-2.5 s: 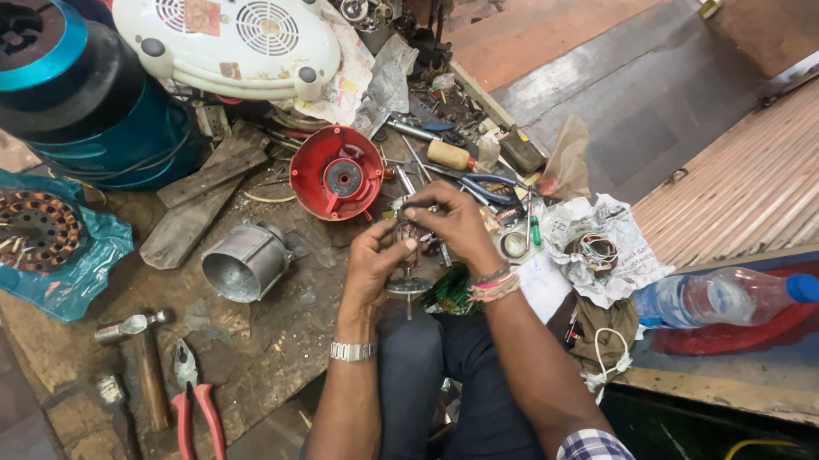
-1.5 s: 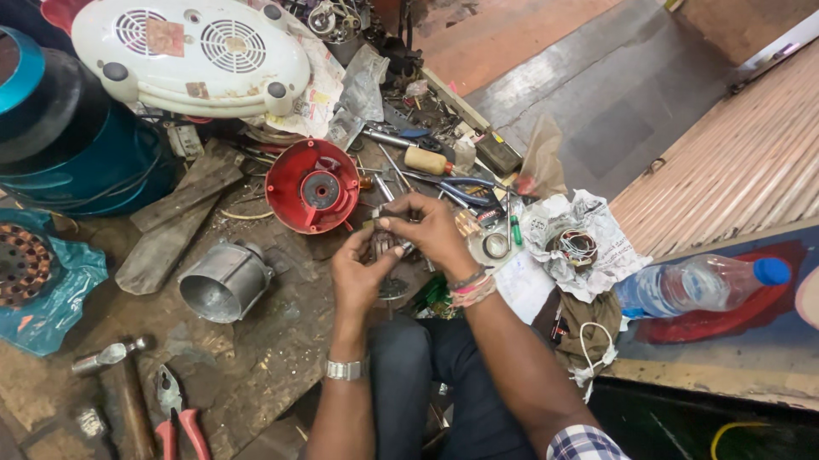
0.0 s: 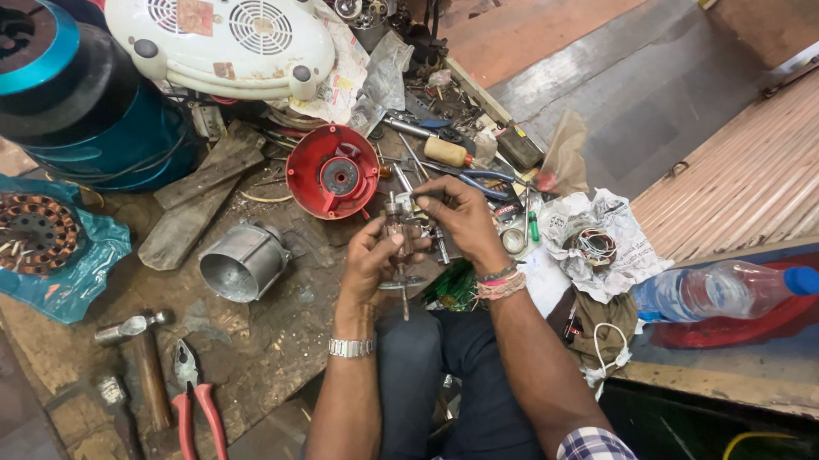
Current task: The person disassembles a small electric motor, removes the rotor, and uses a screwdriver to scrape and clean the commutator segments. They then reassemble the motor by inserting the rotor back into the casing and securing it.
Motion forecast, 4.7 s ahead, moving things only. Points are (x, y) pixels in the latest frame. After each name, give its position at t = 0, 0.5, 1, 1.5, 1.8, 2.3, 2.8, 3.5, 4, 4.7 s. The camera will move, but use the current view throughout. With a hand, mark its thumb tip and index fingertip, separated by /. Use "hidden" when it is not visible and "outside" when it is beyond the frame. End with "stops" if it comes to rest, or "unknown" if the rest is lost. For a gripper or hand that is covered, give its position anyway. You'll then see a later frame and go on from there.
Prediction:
small dark piece of sandpaper: (420, 203) (409, 210) (405, 214) (405, 214) (405, 215) (416, 206) (406, 219) (400, 214) (408, 215) (418, 200)
left hand: (399, 235)/(407, 214) (399, 236)/(407, 213) (403, 238)/(410, 215) (407, 240)/(413, 217) (410, 242)/(414, 220) (397, 239)/(409, 217) (400, 244)/(412, 221) (410, 247)/(390, 215) (406, 245)/(406, 218) (390, 235)/(404, 212)
right hand: (421, 202)/(418, 192) (413, 210)/(411, 200) (413, 212)/(409, 202) (413, 216)/(408, 204) (414, 217)/(407, 205) (420, 212)/(418, 203) (405, 216)/(403, 206) (395, 217)/(400, 208) (409, 217)/(411, 210) (416, 205)/(417, 195)

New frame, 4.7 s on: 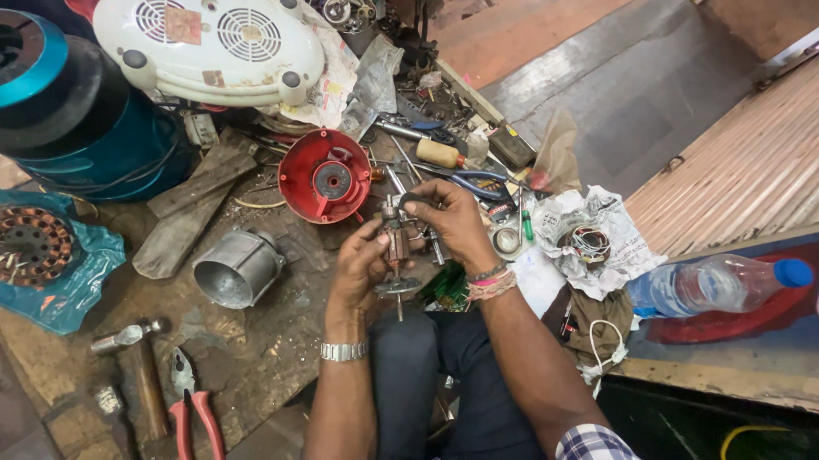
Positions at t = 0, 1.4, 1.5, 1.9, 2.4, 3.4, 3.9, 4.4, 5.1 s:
left hand: (385, 237)/(398, 214) (399, 245)/(397, 218) (412, 245)/(397, 215) (398, 242)/(400, 222) (404, 242)/(402, 217) (398, 245)/(405, 227) (406, 245)/(397, 223) (395, 245)/(401, 225) (388, 239)/(401, 221)
right hand: (410, 207)/(411, 197) (398, 217)/(405, 209) (395, 217)/(406, 209) (404, 215)/(411, 209) (400, 216)/(410, 209) (406, 213)/(411, 206) (400, 220)/(408, 213) (409, 215)/(416, 213) (413, 212)/(422, 209)

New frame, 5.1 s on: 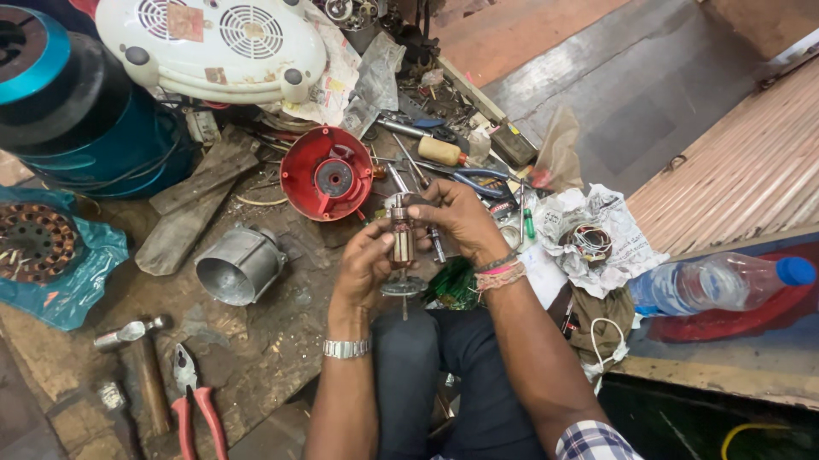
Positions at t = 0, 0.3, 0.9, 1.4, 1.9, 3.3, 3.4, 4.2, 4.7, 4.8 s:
left hand: (389, 237)/(402, 219) (402, 238)/(403, 222) (420, 239)/(394, 221) (398, 235)/(395, 218) (401, 240)/(398, 220) (383, 240)/(400, 219) (383, 240)/(403, 219) (402, 243)/(404, 221) (417, 244)/(397, 221) (417, 243)/(398, 220)
right hand: (415, 210)/(424, 207) (405, 213)/(417, 209) (401, 213)/(420, 210) (416, 208)/(428, 205) (416, 206)/(418, 198) (409, 212)/(417, 209) (412, 210)/(422, 208) (411, 212)/(419, 207) (399, 213)/(411, 206) (398, 213)/(410, 207)

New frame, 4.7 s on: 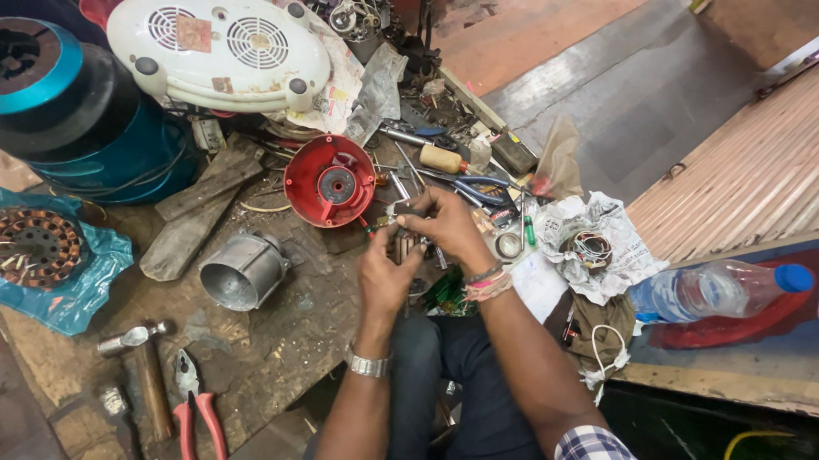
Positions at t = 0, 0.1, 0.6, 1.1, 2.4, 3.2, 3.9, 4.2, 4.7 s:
left hand: (419, 250)/(399, 227) (418, 250)/(400, 227) (392, 243)/(400, 225) (401, 247)/(397, 229) (404, 243)/(404, 227) (415, 250)/(396, 224) (408, 245)/(399, 225) (394, 244)/(404, 228) (384, 240)/(413, 226)
right hand: (401, 219)/(413, 213) (400, 220)/(412, 213) (415, 216)/(426, 213) (411, 219)/(424, 213) (405, 221)/(414, 210) (401, 221)/(414, 214) (403, 224)/(419, 217) (412, 222)/(424, 216) (425, 210)/(428, 204)

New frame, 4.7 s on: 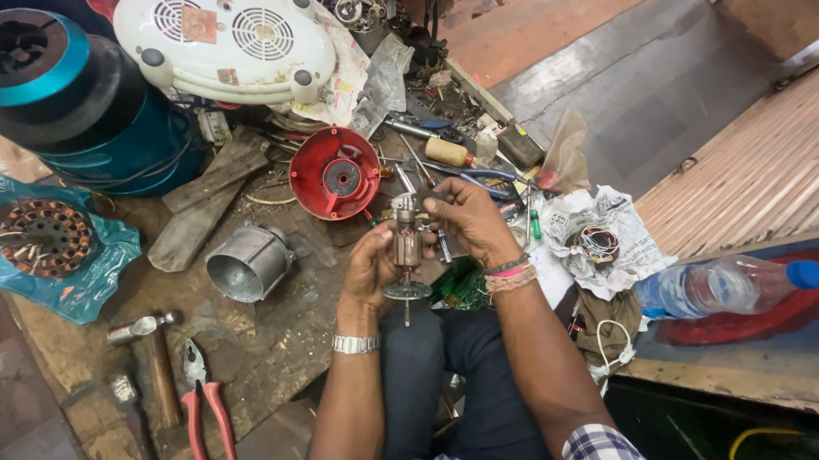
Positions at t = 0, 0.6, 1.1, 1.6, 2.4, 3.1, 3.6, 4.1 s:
small dark piece of sandpaper: (427, 199) (414, 204) stops
left hand: (389, 233)/(418, 219) (397, 231)/(409, 223) (399, 233)/(410, 223) (409, 227)/(410, 219) (373, 234)/(402, 220) (392, 229)/(409, 220) stops
right hand: (430, 203)/(433, 197) (414, 210)/(423, 208) (411, 212)/(426, 211) (402, 213)/(418, 208) (409, 210)/(424, 209) (403, 210)/(423, 210) (411, 209)/(430, 207) (414, 212)/(431, 208)

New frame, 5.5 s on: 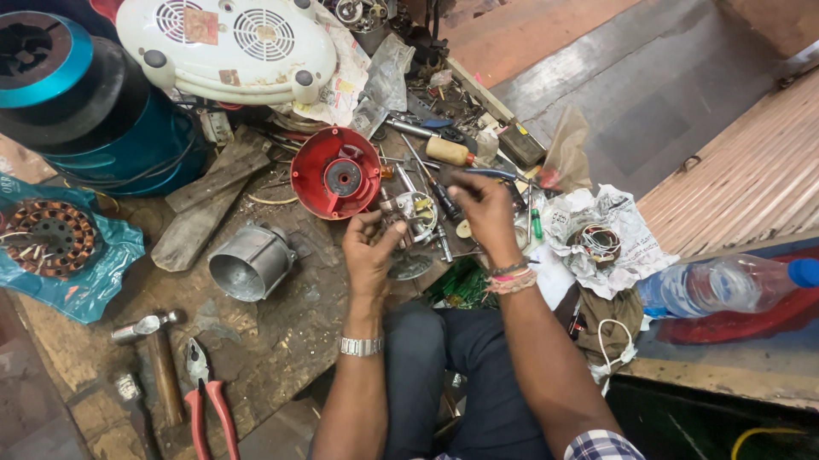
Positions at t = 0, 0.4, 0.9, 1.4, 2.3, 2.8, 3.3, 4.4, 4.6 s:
motor rotor with shaft and fan: (397, 234) (399, 233) (411, 228) (408, 227) (395, 224) (333, 262) (343, 257) (345, 250) (345, 248)
left hand: (401, 224)/(385, 211) (398, 222)/(384, 217) (401, 228)/(391, 214) (389, 212)/(384, 194) (374, 223)/(378, 204) (347, 274)/(330, 253) (351, 259)/(353, 245) (372, 200)/(347, 158) (348, 253)/(349, 223)
right hand: (450, 193)/(453, 175) (403, 249)/(406, 220) (418, 226)/(404, 208) (413, 235)/(400, 221) (383, 235)/(394, 207) (433, 231)/(437, 216) (445, 214)/(449, 197) (426, 230)/(409, 199) (428, 226)/(418, 197)

